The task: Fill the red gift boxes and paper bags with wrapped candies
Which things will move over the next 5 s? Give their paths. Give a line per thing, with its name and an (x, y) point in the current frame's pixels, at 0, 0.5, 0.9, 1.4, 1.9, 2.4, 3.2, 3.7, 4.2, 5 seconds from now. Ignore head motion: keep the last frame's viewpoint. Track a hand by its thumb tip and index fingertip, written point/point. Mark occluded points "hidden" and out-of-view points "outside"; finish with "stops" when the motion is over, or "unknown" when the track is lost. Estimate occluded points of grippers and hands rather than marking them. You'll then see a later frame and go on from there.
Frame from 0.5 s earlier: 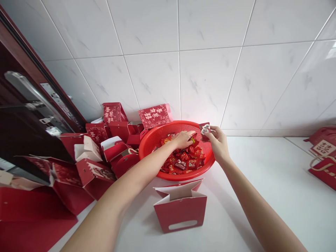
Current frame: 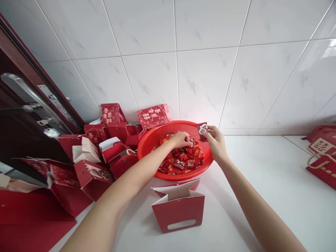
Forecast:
dark red candy with white label: (203, 128) (203, 128) (201, 129) (200, 129) (200, 130) (200, 130) (198, 130) (195, 131) (197, 128) (200, 126)
small yellow candy: (192, 136) (192, 131) (187, 125) (185, 126) hidden hidden hidden hidden hidden hidden
brown candy with flower print: hidden hidden hidden hidden hidden (178, 128) (186, 133) (188, 133) (190, 133) (193, 133)
left hand: (191, 145)/(188, 143) (184, 136)/(190, 130) (186, 126)/(183, 124) (180, 126)/(180, 124) (172, 141)/(172, 138) (179, 124)/(177, 124) (190, 132)/(188, 128) (191, 131)/(190, 127) unknown

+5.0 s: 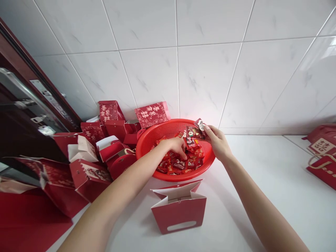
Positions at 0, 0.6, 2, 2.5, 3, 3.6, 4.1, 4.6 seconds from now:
dark red candy with white label: (201, 125) (205, 123) (185, 131) (189, 128) (185, 150) (177, 188) (183, 170) (178, 195)
brown candy with flower print: (194, 132) (199, 131) hidden (176, 150) (175, 186) (165, 215) hidden hidden
orange-red wrapped candy: hidden (190, 142) (178, 142) (183, 140) (183, 172) (176, 208) (185, 189) hidden
left hand: (185, 161)/(183, 156) (185, 140)/(191, 138) (181, 142)/(180, 136) (174, 140)/(173, 135) (169, 191)/(173, 201) (167, 211)/(172, 200) (161, 212)/(177, 188) (160, 208)/(186, 182)
right hand: (204, 124)/(199, 130) (208, 121)/(204, 127) (184, 137)/(180, 131) (191, 134)/(187, 130) (192, 157)/(181, 156) (186, 189)/(172, 193) (192, 175)/(187, 186) (181, 197)/(174, 206)

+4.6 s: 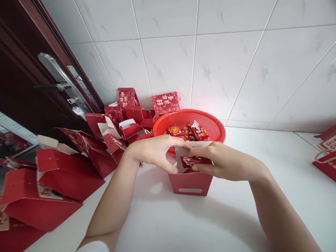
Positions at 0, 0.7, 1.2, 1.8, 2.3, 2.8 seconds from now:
red gift box with window: (191, 175) (191, 175) (191, 172) (192, 170) (190, 149) (200, 158)
left hand: (176, 170)/(197, 155) (176, 168)/(199, 153) (181, 155)/(197, 149) (182, 158)/(198, 145) (181, 122)/(179, 110) (186, 125)/(188, 124)
right hand: (193, 163)/(187, 170) (196, 162)/(208, 170) (197, 153)/(196, 158) (205, 155)/(200, 150) (214, 134)/(205, 109) (218, 124)/(212, 123)

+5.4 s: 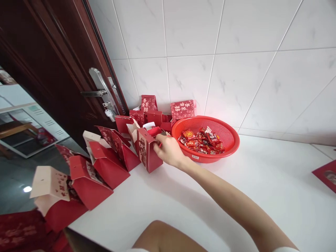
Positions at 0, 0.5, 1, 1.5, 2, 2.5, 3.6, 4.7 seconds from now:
red gift box with cream illustration: (149, 150) (202, 152) (203, 183) (205, 184) (205, 186) (204, 177) (201, 179) (201, 179)
right hand: (157, 144)/(157, 147) (214, 180)/(216, 188) (213, 172)/(212, 176) (214, 182)/(211, 175) (215, 179)/(211, 175) (219, 170)/(213, 166) unknown

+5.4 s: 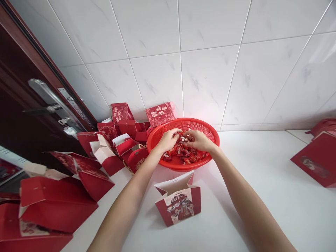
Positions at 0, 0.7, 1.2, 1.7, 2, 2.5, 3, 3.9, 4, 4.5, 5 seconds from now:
dark candy with white emblem: (185, 139) (187, 135) (188, 133) (189, 135) (189, 135) (190, 134) (190, 136) (189, 134) (190, 134) (191, 133) (190, 131)
red candy packet with gold circle: hidden hidden hidden hidden (176, 138) (178, 139) (178, 144) stops
small maroon wrapped candy: hidden hidden hidden hidden hidden hidden hidden (178, 133) (179, 132) (183, 132) (185, 133)
left hand: (178, 135)/(184, 132) (172, 142)/(176, 139) (172, 142)/(172, 141) (175, 141)/(173, 137) (174, 136)/(174, 134) (174, 135)/(173, 134) (171, 140)/(170, 139) (178, 131)/(178, 127) (178, 131)/(177, 127) (180, 133)/(181, 129) (182, 136)/(183, 130)
right hand: (186, 144)/(182, 137) (190, 138)/(186, 136) (193, 131)/(187, 134) (191, 135)/(187, 131) (191, 134)/(188, 133) (192, 135)/(191, 133) (192, 136)/(190, 135) (190, 135)/(190, 132) (191, 135)/(190, 132) (191, 133)/(193, 131) (189, 131)/(193, 130)

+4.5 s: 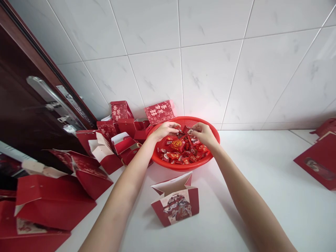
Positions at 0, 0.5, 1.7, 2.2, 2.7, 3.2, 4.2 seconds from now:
dark candy with white emblem: (190, 132) (190, 130) (190, 128) (192, 126) (189, 127) (188, 127) (191, 121)
small maroon wrapped candy: (182, 131) (184, 132) (186, 133) (188, 131) (185, 129) (185, 126) (186, 123)
small orange-red wrapped candy: hidden hidden (176, 151) (182, 140) (180, 133) (181, 130) (186, 128)
left hand: (180, 132)/(180, 127) (182, 135)/(183, 129) (172, 163)/(176, 156) (185, 143)/(181, 143) (184, 137)/(181, 136) (185, 132)/(183, 131) (185, 133)/(185, 130)
right hand: (190, 132)/(192, 130) (189, 130)/(192, 129) (189, 128)/(193, 127) (191, 126)/(195, 126) (186, 126)/(189, 126) (186, 125)/(189, 126) (187, 123)/(190, 123)

